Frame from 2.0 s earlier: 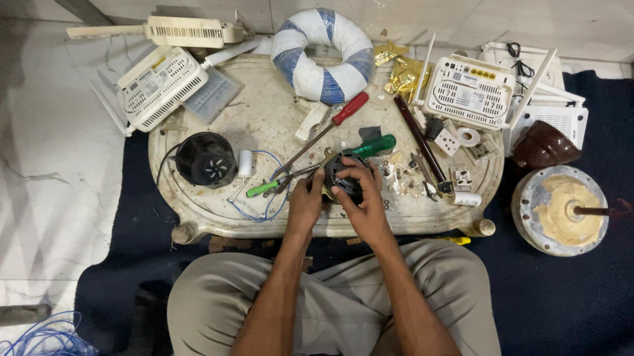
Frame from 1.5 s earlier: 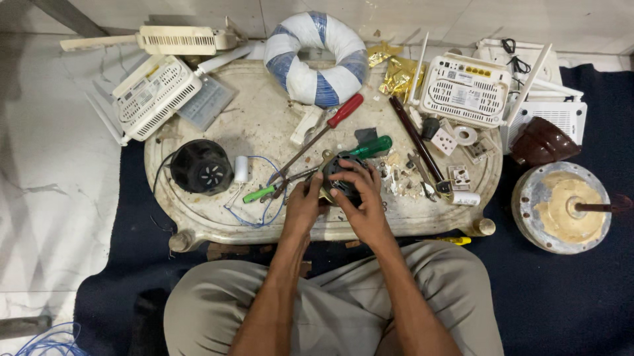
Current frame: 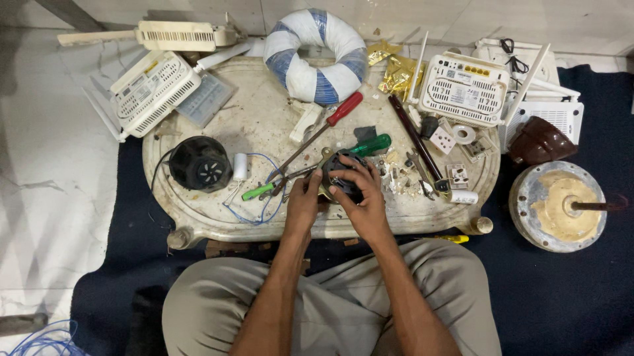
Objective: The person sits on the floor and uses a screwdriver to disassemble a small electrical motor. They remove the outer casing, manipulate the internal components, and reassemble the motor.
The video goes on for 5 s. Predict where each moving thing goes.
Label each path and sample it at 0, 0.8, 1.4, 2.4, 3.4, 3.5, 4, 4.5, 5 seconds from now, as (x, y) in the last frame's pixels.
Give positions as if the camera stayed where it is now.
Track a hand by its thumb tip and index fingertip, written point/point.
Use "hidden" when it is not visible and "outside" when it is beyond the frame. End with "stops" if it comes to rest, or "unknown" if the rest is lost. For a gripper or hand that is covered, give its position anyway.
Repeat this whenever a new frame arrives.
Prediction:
left hand: (317, 170)/(322, 180) (318, 170)/(322, 182) (318, 170)/(322, 183) (320, 170)/(323, 182) (306, 176)/(321, 181) (308, 181)/(321, 184) (301, 180)/(312, 186) (297, 201)/(298, 196) (294, 197)/(298, 194)
right hand: (332, 190)/(334, 173) (332, 190)/(335, 173) (331, 190)/(334, 169) (331, 182)/(339, 173) (320, 196)/(320, 187) (318, 198)/(319, 189) (311, 202)/(310, 189) (324, 192)/(338, 156) (323, 192)/(342, 154)

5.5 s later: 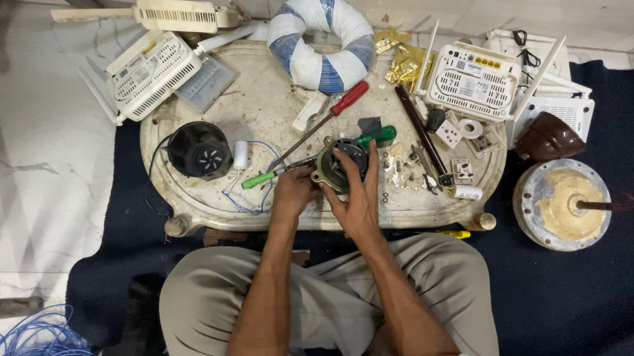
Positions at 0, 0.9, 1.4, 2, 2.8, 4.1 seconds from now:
small round black electric motor: (342, 165) (343, 163) (350, 159) (353, 156) (355, 156) (348, 159)
left hand: (313, 177)/(319, 171) (318, 183)/(320, 181) (324, 175)/(327, 174) (325, 174)/(329, 174) (306, 175)/(315, 177) (316, 163)/(316, 168)
right hand: (323, 185)/(337, 150) (330, 178)/(341, 151) (342, 170)/(362, 144) (345, 166)/(369, 140) (348, 165)/(366, 142) (333, 171)/(360, 145)

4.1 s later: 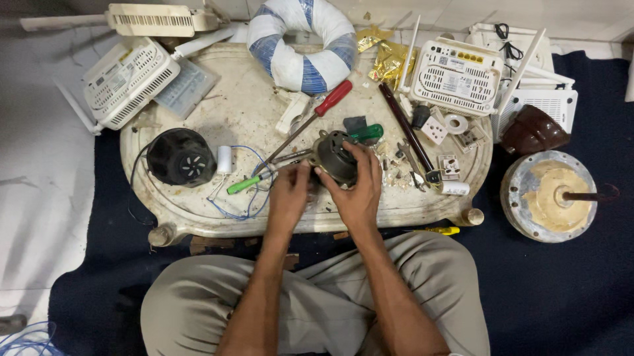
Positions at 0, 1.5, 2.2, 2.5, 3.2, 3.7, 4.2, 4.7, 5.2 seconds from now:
small round black electric motor: (336, 158) (324, 161) (317, 160) (317, 159) (319, 166) (324, 166) (320, 160) stops
left hand: (304, 163)/(305, 168) (297, 157)/(316, 163) (284, 157)/(307, 156) (286, 153)/(315, 155) (288, 159)/(315, 164) (296, 162)/(315, 171) (289, 160)/(312, 171) (291, 157)/(309, 172) (292, 155)/(312, 172)
right hand: (320, 171)/(347, 144) (348, 161)/(351, 149) (342, 162)/(344, 153) (342, 162)/(344, 148) (338, 161)/(341, 155) (335, 164)/(340, 163) (330, 168)/(334, 160) stops

